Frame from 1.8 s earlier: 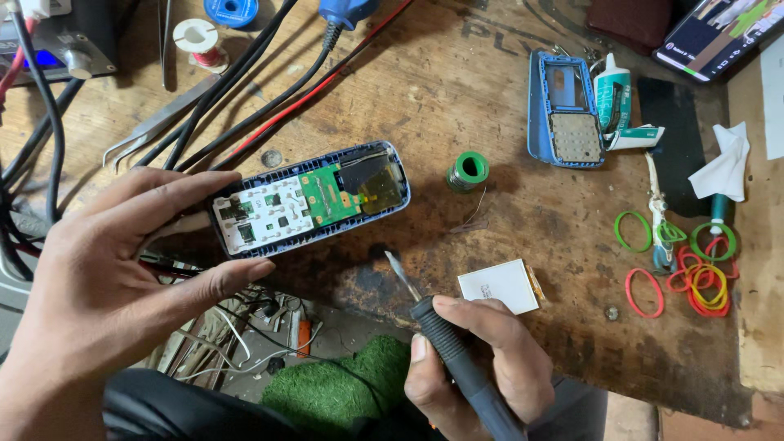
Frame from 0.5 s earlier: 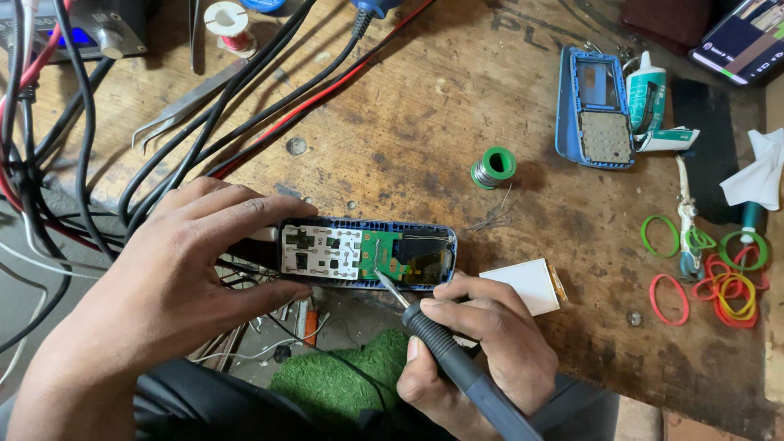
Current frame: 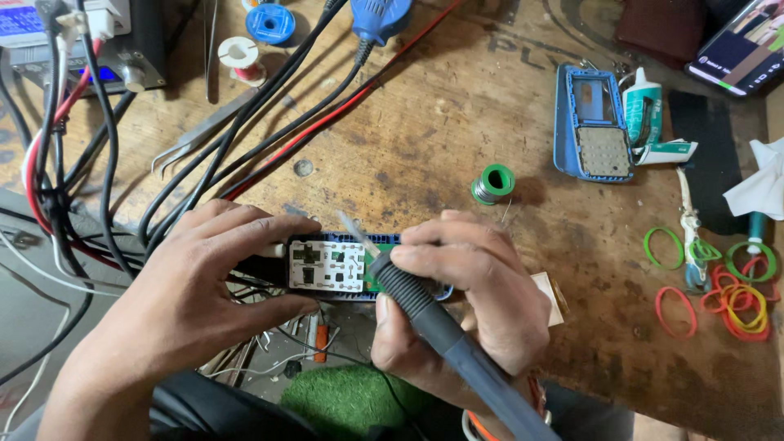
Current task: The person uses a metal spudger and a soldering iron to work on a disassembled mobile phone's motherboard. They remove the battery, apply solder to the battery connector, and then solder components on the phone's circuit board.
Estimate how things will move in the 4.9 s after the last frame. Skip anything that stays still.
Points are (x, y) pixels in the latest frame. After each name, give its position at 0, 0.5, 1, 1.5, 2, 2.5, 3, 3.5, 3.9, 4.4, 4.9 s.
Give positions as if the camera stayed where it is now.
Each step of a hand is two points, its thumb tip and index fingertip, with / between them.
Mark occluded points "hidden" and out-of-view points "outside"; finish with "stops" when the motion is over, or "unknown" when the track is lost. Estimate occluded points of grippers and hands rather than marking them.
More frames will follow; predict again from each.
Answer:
opened blue phone with exposed circuit board: (365, 267) (369, 262) (370, 260) (371, 259) (372, 258) (373, 261) (373, 258) (374, 259) (368, 238) (376, 234) (376, 234)
soldering iron: (437, 326) (472, 357) (485, 358) (467, 376) (461, 374) (460, 372) (461, 371) (468, 372) (463, 368) (476, 359) (473, 362)
blue desoldering wick spool: (270, 23) (270, 23) (270, 23) (270, 23) (270, 23) (270, 23) (270, 23) (270, 23) (270, 23) (270, 23) (224, 90)
left hand: (308, 308)/(308, 218) (304, 305)/(309, 215) (308, 305)/(310, 214) (309, 305)/(309, 219) (312, 306)/(315, 221) (313, 306)/(316, 222) (314, 304)/(316, 219) (315, 305)/(315, 220) (327, 305)/(308, 190) (284, 80)/(265, 35) (276, 3)/outside
right hand: (389, 299)/(413, 264) (412, 343)/(438, 295) (427, 335)/(449, 302) (399, 363)/(442, 314) (388, 366)/(434, 315) (402, 339)/(439, 310) (392, 354)/(434, 306) (407, 359)/(444, 308) (421, 326)/(458, 299) (436, 311)/(484, 287) (435, 317)/(482, 303)

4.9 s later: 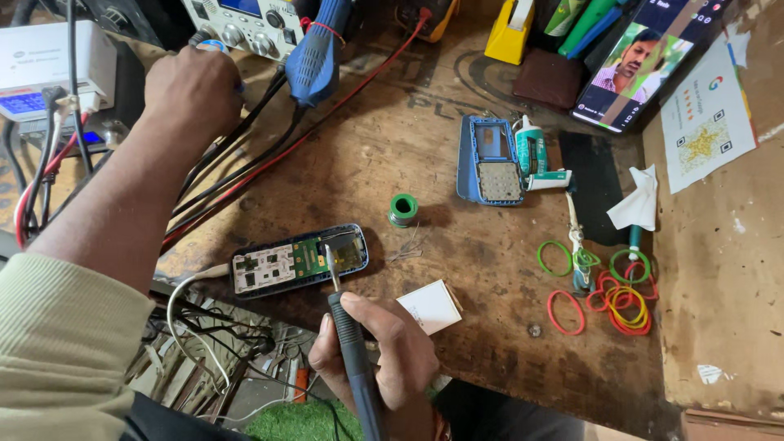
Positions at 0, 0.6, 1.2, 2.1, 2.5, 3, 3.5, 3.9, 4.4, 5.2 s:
soldering iron: (352, 347) (354, 346) (382, 351) (384, 362) (388, 363) (383, 363) (383, 364) (394, 354) (386, 356) (354, 319)
blue desoldering wick spool: (173, 153) (111, 220) (278, 297) (260, 340) (261, 329) (253, 331) (247, 338) (213, 313) (255, 283) (261, 295)
left hand: (232, 100)/(230, 91) (108, 246)/(69, 194) (275, 329)/(275, 268) (309, 349)/(302, 335) (303, 344)/(312, 331) (300, 342)/(299, 326) (294, 352)/(292, 322) (267, 312)/(256, 290) (280, 297)/(266, 254) (286, 312)/(277, 269)
right hand: (327, 316)/(352, 296) (329, 323)/(361, 297) (332, 320)/(353, 312) (333, 334)/(360, 327) (336, 337)/(362, 328) (331, 332)/(359, 328) (333, 331)/(361, 328) (344, 330)/(374, 311) (360, 326)/(362, 285) (321, 312)/(343, 281)

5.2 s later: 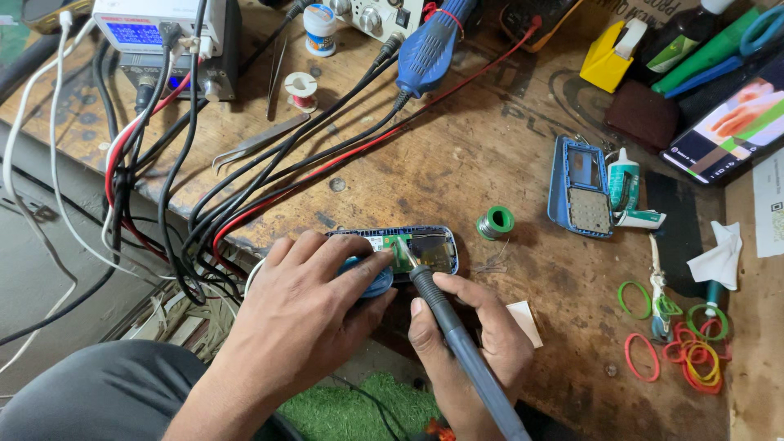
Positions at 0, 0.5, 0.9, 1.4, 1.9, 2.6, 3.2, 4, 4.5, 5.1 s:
left hand: (388, 300)/(383, 255) (387, 305)/(388, 259) (371, 306)/(381, 260) (373, 307)/(382, 264) (373, 305)/(382, 265) (374, 304)/(381, 268) (372, 305)/(383, 268) (377, 304)/(389, 265) (382, 300)/(389, 265) (383, 301)/(389, 266)

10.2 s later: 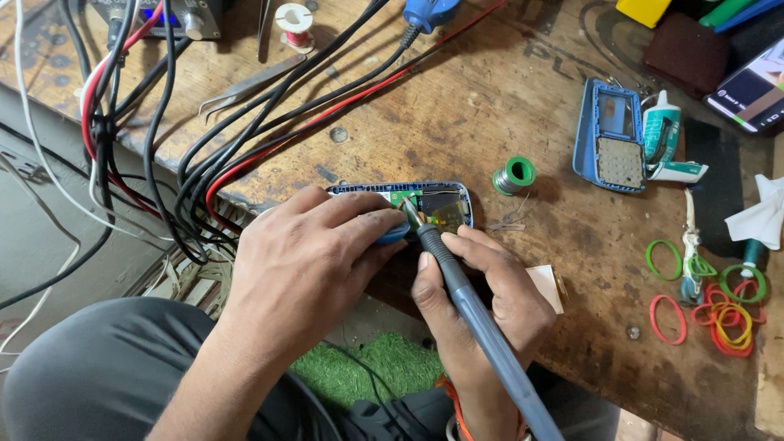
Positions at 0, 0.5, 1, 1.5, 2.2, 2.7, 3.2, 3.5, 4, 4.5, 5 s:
soldering iron: (458, 283) (459, 285) (459, 285) (462, 287) (465, 290) (467, 290) (469, 292) stops
blue desoldering wick spool: (391, 232) (392, 231) (395, 232) (394, 235) (394, 241) (395, 242) (394, 243) (394, 243) (394, 246) stops
left hand: (393, 254)/(395, 221) (395, 251)/(394, 220) (397, 252)/(398, 222) (395, 256)/(398, 223) (396, 260)/(399, 228) (398, 260)/(399, 230) (395, 263)/(396, 233) (395, 266)/(398, 234) (396, 269)/(397, 236) stops

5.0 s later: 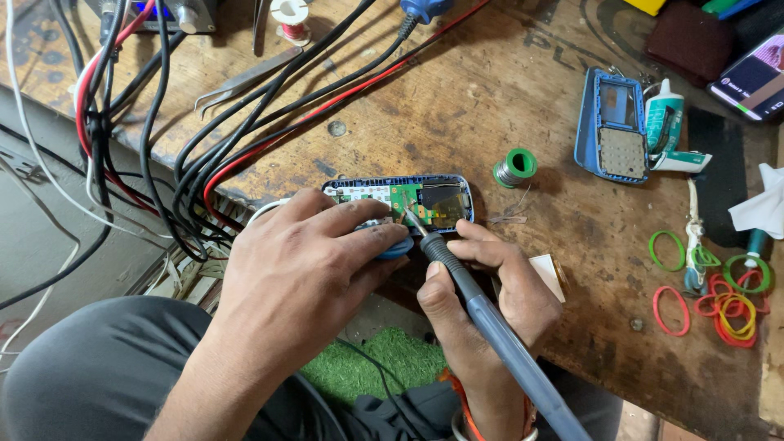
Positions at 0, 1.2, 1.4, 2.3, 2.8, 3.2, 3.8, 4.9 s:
soldering iron: (472, 293) (475, 298) (476, 298) (478, 303) (480, 304) (477, 302) (478, 302) (480, 309)
left hand: (397, 268)/(395, 236) (393, 279)/(395, 243) (392, 279)/(396, 243) (391, 283)/(396, 245) (396, 279)/(396, 244) (401, 274)/(392, 242) (386, 265)/(395, 229) (391, 276)/(396, 242)
right hand: (425, 270)/(453, 249) (427, 277)/(454, 254) (430, 283)/(455, 259) stops

